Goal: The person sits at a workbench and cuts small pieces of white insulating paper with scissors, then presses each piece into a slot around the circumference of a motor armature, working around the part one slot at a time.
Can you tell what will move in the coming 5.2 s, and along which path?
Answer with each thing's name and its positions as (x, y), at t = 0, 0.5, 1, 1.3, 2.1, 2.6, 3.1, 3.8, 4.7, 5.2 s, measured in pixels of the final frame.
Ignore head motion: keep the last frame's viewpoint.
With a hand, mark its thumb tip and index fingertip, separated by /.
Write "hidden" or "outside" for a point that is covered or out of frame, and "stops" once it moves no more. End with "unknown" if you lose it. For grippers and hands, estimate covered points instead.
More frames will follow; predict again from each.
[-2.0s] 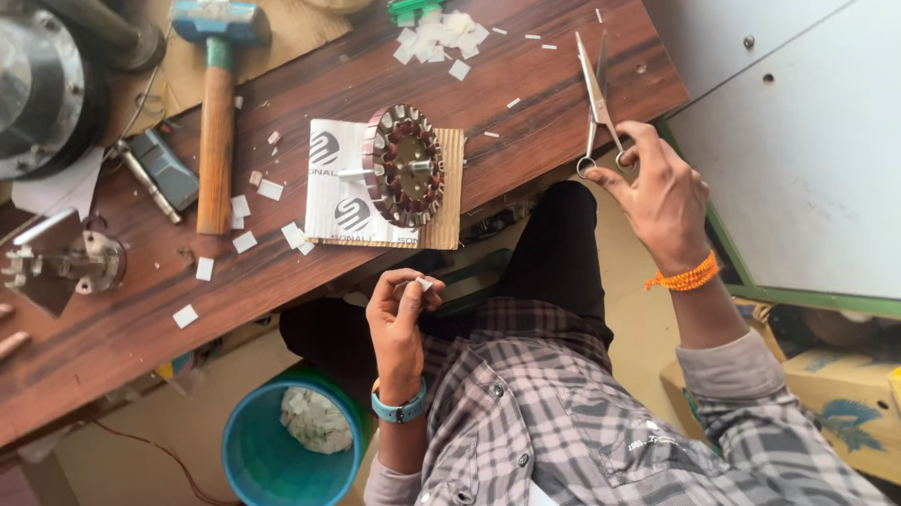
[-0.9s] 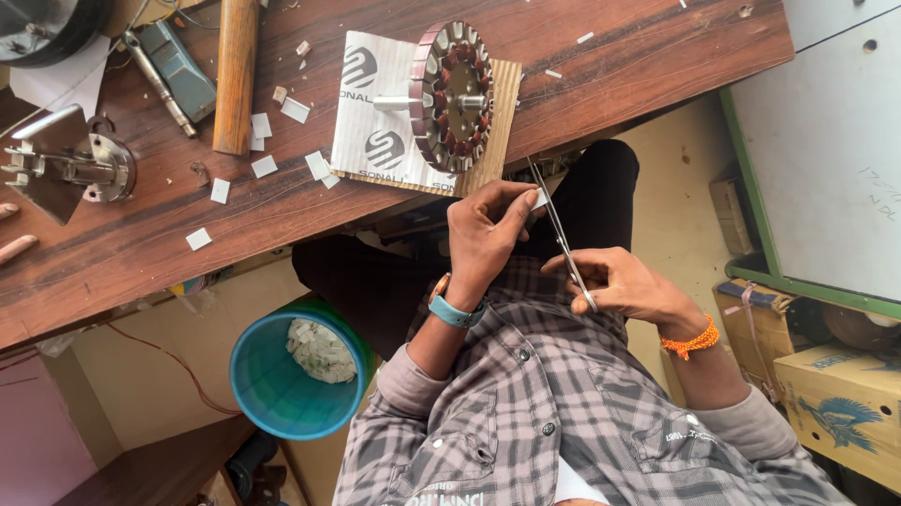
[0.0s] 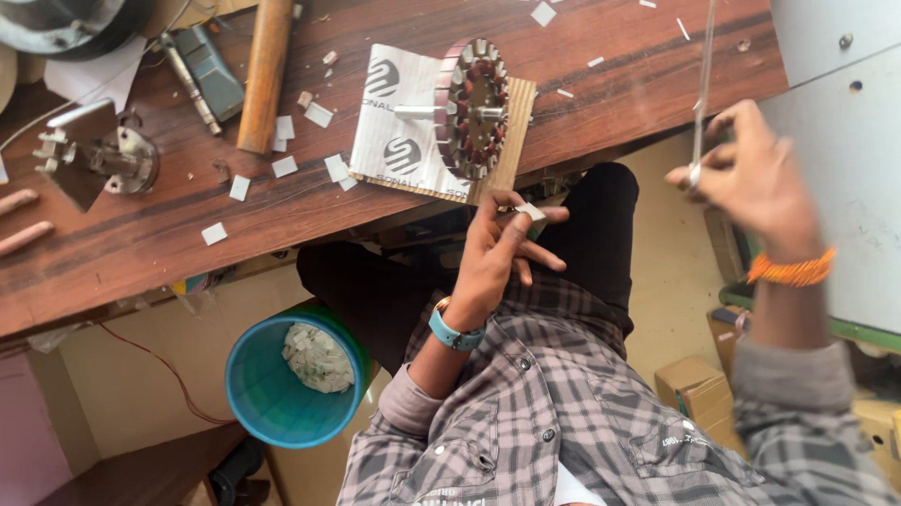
steel scissors: (701, 105) (659, 56) (658, 48) stops
round slotted motor armature: (472, 110) (472, 110) (472, 110) (472, 110) (472, 110) (472, 110) (472, 110) (464, 87) (476, 82) (471, 92)
small white insulating paper piece: (529, 212) (529, 215) (540, 204) (535, 207) (518, 229) (533, 225) (471, 137) (455, 80) hidden hidden
left hand: (522, 216)/(522, 208) (521, 219)/(518, 219) (530, 206)/(529, 204) (534, 211)/(534, 208) (518, 237)/(503, 235) (528, 226)/(519, 229) (486, 164)/(425, 118) (466, 115)/(446, 63) (463, 73)/(440, 73) (452, 100)/(432, 94)
right hand: (678, 174)/(714, 136) (665, 107)/(669, 102) (552, 212)/(544, 188) (546, 211)/(547, 195) (526, 230)/(522, 220) (541, 223)/(540, 221) (477, 138)/(477, 131) (465, 81)/(462, 70) (706, 377)/(766, 389) (751, 424)/(784, 421)

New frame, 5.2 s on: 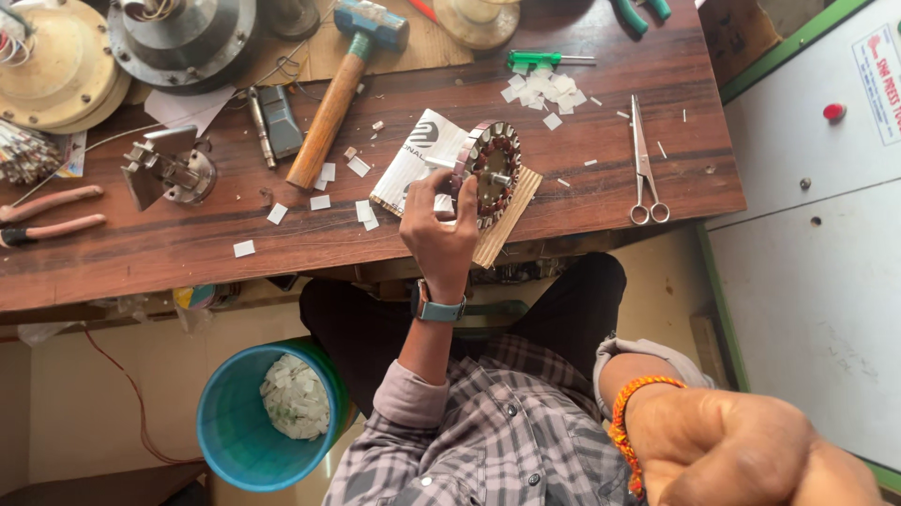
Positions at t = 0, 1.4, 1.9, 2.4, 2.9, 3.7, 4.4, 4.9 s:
small white insulating paper piece: (370, 222) (370, 222) (370, 222) (370, 222) (370, 222) (370, 222) (345, 246) (343, 244)
left hand: (471, 177)/(456, 170) (466, 171)/(453, 168) (466, 174)/(443, 158) (467, 195)/(453, 174) (472, 195)/(455, 179) (361, 220)/(349, 200) (368, 264)/(342, 236) (345, 252)/(338, 246)
right hand: (697, 478)/(731, 489) (673, 481)/(707, 505) (692, 500)/outside outside/(690, 502) (581, 179)/(572, 174) (665, 212)/(662, 209) (621, 215)/(637, 214) (639, 213)/(644, 207)

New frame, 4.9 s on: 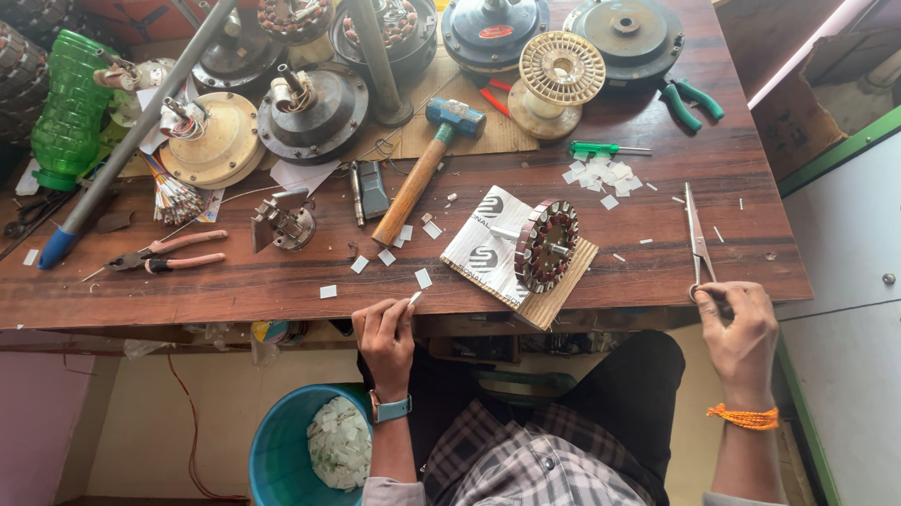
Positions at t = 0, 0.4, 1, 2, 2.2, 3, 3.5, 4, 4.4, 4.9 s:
steel scissors: (698, 245) (705, 254) (687, 309) (638, 366) (629, 362) (628, 362) (765, 264) (679, 236) stops
small white insulating paper piece: (414, 298) (405, 302) (524, 357) (620, 321) (617, 321) (616, 326) (611, 356) (601, 338) (600, 353) (598, 371)
left hand: (411, 306)/(406, 299) (406, 305)/(396, 310) (520, 360)/(518, 354) (610, 316)/(614, 312) (608, 317)/(613, 312) (611, 319)/(613, 320) (602, 343)/(607, 342) (607, 340)/(595, 307) (604, 383)/(618, 311) (594, 377)/(603, 357)
right hand: (699, 294)/(706, 289) (715, 306)/(730, 280) (689, 366)/(690, 330) (624, 444)/(596, 393) (621, 452)/(594, 397) (626, 432)/(609, 413) (739, 313)/(779, 293) (661, 323)/(649, 297) (604, 372)/(600, 355) (611, 357)/(603, 354)

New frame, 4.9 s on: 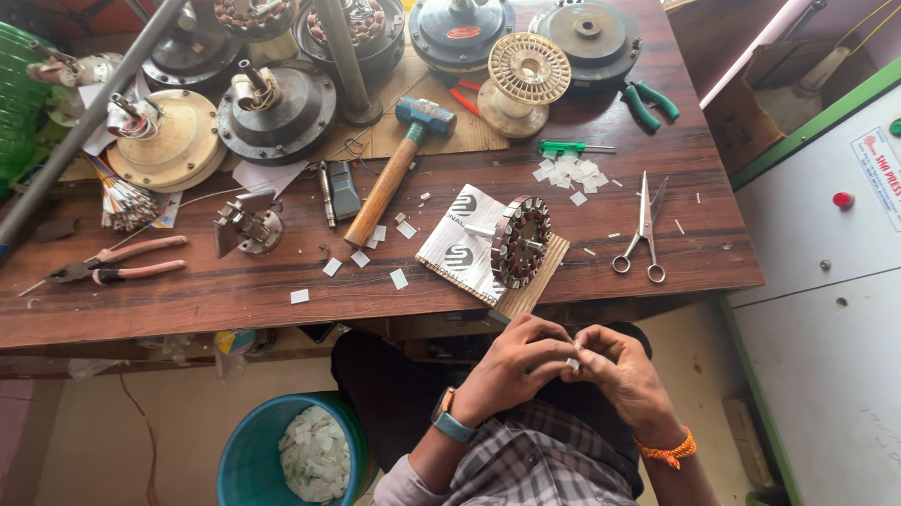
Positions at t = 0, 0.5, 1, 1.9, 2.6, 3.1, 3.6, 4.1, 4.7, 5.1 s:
small white insulating paper piece: (572, 364) hidden hidden hidden (528, 279) (509, 236) hidden hidden hidden hidden
left hand: (568, 370)/(576, 350) (531, 373)/(522, 359) (530, 344)/(522, 353) (528, 338)/(526, 341) (509, 296)/(480, 257) (507, 257)/(499, 217) (512, 262)/(505, 226) (520, 259)/(505, 221) stops
right hand: (583, 350)/(576, 348) (533, 362)/(530, 356) (536, 354)/(537, 344) (535, 351)/(536, 337) (535, 282)/(538, 280) (516, 234)/(516, 232) (508, 242)/(509, 238) (525, 233)/(530, 223) (518, 236)/(517, 224) (523, 241)/(519, 228)

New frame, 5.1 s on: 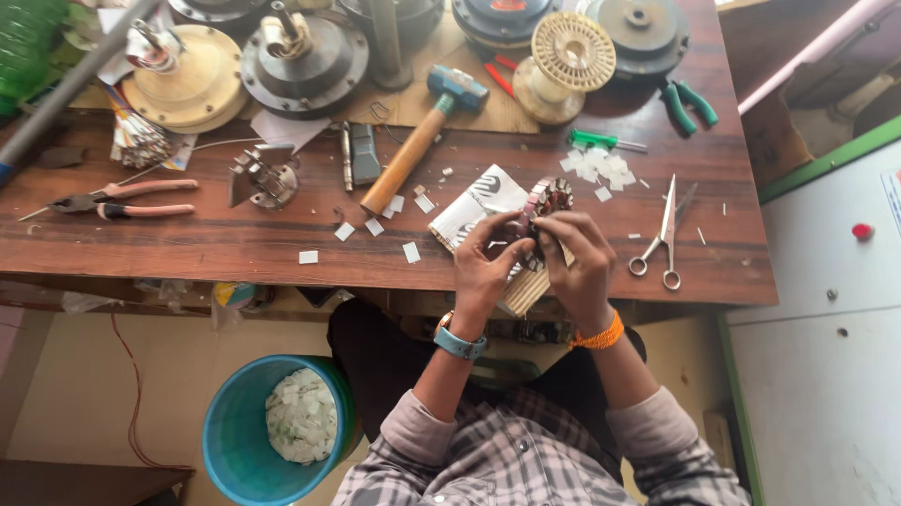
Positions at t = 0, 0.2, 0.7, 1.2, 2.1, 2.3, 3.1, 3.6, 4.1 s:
steel scissors: (666, 236) (666, 236) (666, 236) (666, 236) (672, 257) (683, 282) (592, 362) (578, 378) (570, 375)
small white insulating paper piece: (411, 252) (411, 252) (411, 252) (412, 253) (445, 333) (489, 355) (574, 365) (572, 343) (569, 342)
left hand: (533, 243)/(520, 211) (531, 244)/(523, 215) (529, 244)/(522, 221) (445, 291)/(414, 251) (441, 333)/(441, 322) (481, 351)/(486, 346) (558, 364)/(569, 362) (563, 339)/(566, 339) (561, 340)/(562, 338)
right hand: (543, 229)/(541, 215) (544, 235)/(539, 218) (553, 248)/(535, 218) (587, 253)/(574, 243) (682, 310)/(692, 306) (680, 337)/(710, 293) (574, 418)/(558, 385) (566, 460)/(539, 412) (552, 460)/(536, 416)

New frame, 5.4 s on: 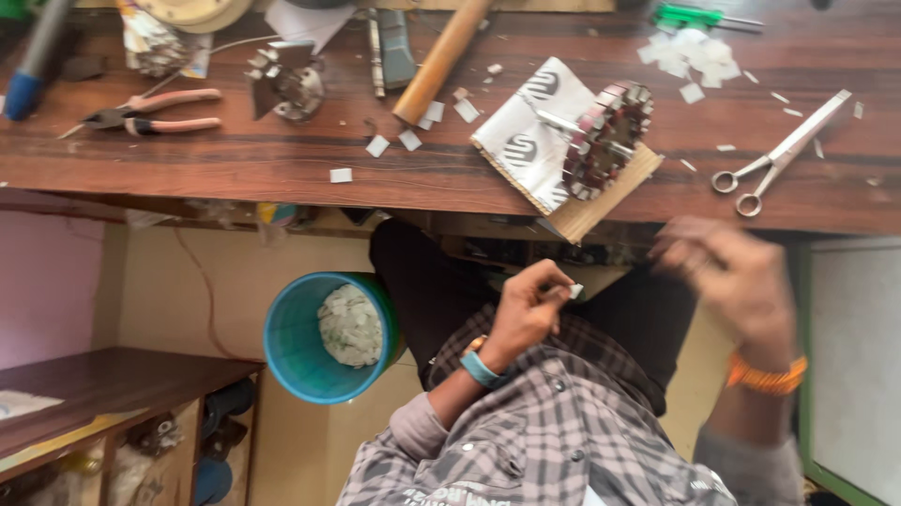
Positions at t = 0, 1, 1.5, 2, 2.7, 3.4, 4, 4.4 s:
round slotted motor armature: (607, 141) (607, 141) (607, 141) (607, 141) (618, 124) (618, 124) (608, 133) (599, 139)
small white insulating paper piece: (574, 291) (570, 296) (587, 293) (607, 210) (604, 115) hidden hidden hidden
left hand: (568, 290)/(568, 288) (575, 308)/(557, 301) (587, 293)/(568, 296) (583, 207)/(550, 163) (586, 151)/(586, 101) (599, 154)/(596, 109) (597, 137)/(578, 131) (565, 147)/(549, 149)
right hand: (677, 256)/(676, 236) (577, 302)/(584, 296) (584, 301)/(593, 292) (614, 214)/(619, 213) (610, 118)/(614, 116) (608, 131)/(609, 116) (657, 206)/(646, 204) (719, 210)/(702, 211)

